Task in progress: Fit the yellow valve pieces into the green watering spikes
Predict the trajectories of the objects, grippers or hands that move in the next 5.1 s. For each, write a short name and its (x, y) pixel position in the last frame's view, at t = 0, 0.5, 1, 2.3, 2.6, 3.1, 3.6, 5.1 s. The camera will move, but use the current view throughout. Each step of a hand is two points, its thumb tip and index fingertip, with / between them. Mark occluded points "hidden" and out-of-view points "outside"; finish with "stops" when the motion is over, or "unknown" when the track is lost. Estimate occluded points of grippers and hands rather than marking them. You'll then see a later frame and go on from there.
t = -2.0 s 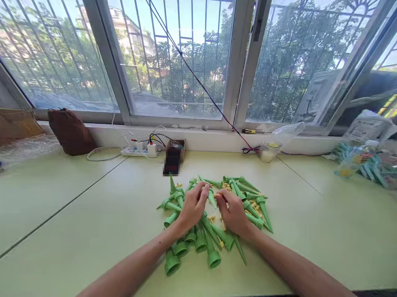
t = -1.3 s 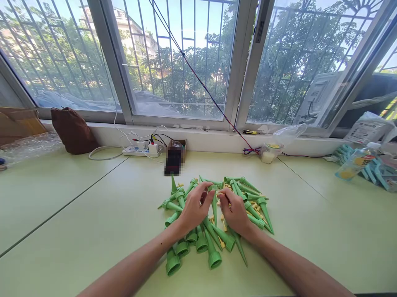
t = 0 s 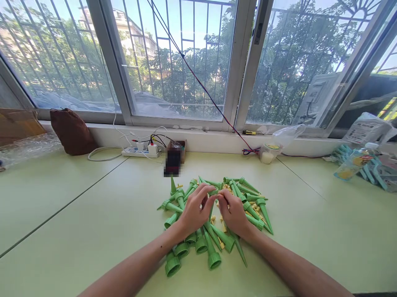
green watering spike: (213, 199) (213, 197) (213, 197) (216, 192) (219, 193) (218, 198) (216, 199) (220, 192)
right hand: (219, 195)/(217, 203) (219, 195)/(218, 202) (220, 195)/(219, 203) (223, 194)/(223, 204) (225, 193)/(225, 204) (224, 194)/(225, 204) (223, 196)/(223, 207) (225, 192)/(227, 205)

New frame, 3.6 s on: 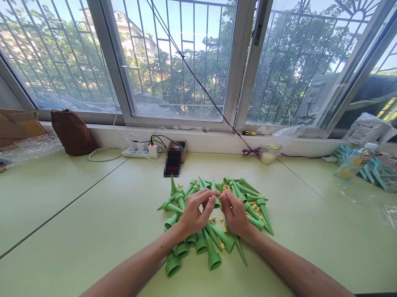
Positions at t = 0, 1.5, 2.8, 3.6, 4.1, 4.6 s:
green watering spike: (216, 199) (220, 192) (223, 190) (223, 189) (222, 189) (219, 190)
left hand: (215, 198)/(221, 198) (214, 198)/(222, 188) (215, 196)/(224, 186) (214, 195)/(222, 186) stops

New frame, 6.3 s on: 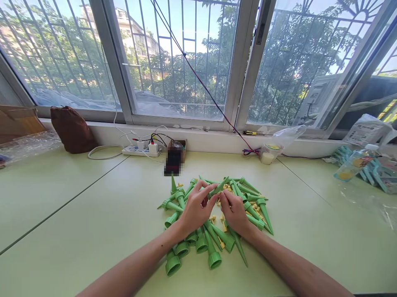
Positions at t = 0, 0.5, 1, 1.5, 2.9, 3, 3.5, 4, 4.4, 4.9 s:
green watering spike: (218, 189) (217, 189) (215, 189) (215, 191) (215, 193) (215, 194) (214, 197) stops
right hand: (221, 193)/(224, 207) (220, 194)/(225, 207) (219, 192)/(219, 202) (220, 194)/(220, 203) (220, 192)/(217, 196) (220, 192)/(216, 196) (220, 193)/(216, 196) (219, 193)/(217, 197) stops

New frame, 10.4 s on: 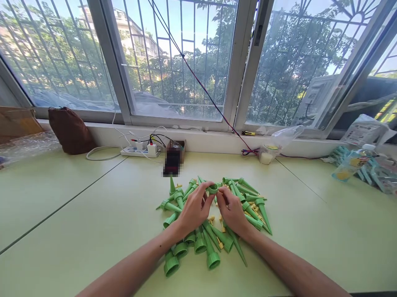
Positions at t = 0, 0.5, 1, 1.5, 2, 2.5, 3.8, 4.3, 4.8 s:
left hand: (212, 194)/(214, 186) (212, 195)/(214, 186) (214, 197)/(216, 188) (213, 198)/(216, 189) (215, 197)/(217, 189) (215, 195)/(216, 190) (213, 197)/(216, 193) stops
right hand: (217, 193)/(215, 197) (217, 192)/(216, 199) (216, 193)/(215, 201) (216, 193)/(216, 201) (216, 194)/(216, 202) (216, 194)/(216, 202) (216, 194)/(218, 203) (216, 195)/(217, 204) (216, 195)/(219, 207)

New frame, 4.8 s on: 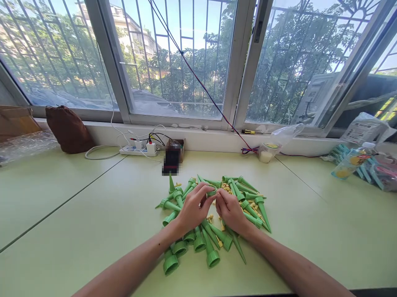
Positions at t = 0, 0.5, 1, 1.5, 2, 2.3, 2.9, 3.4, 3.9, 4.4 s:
left hand: (214, 195)/(215, 194) (214, 197)/(217, 192) (215, 196)/(216, 188) (212, 192)/(216, 186) (215, 196)/(217, 189) (216, 201)/(220, 192) (217, 201)/(222, 195) (217, 201)/(220, 189) (212, 201)/(220, 188) (219, 206)/(218, 184)

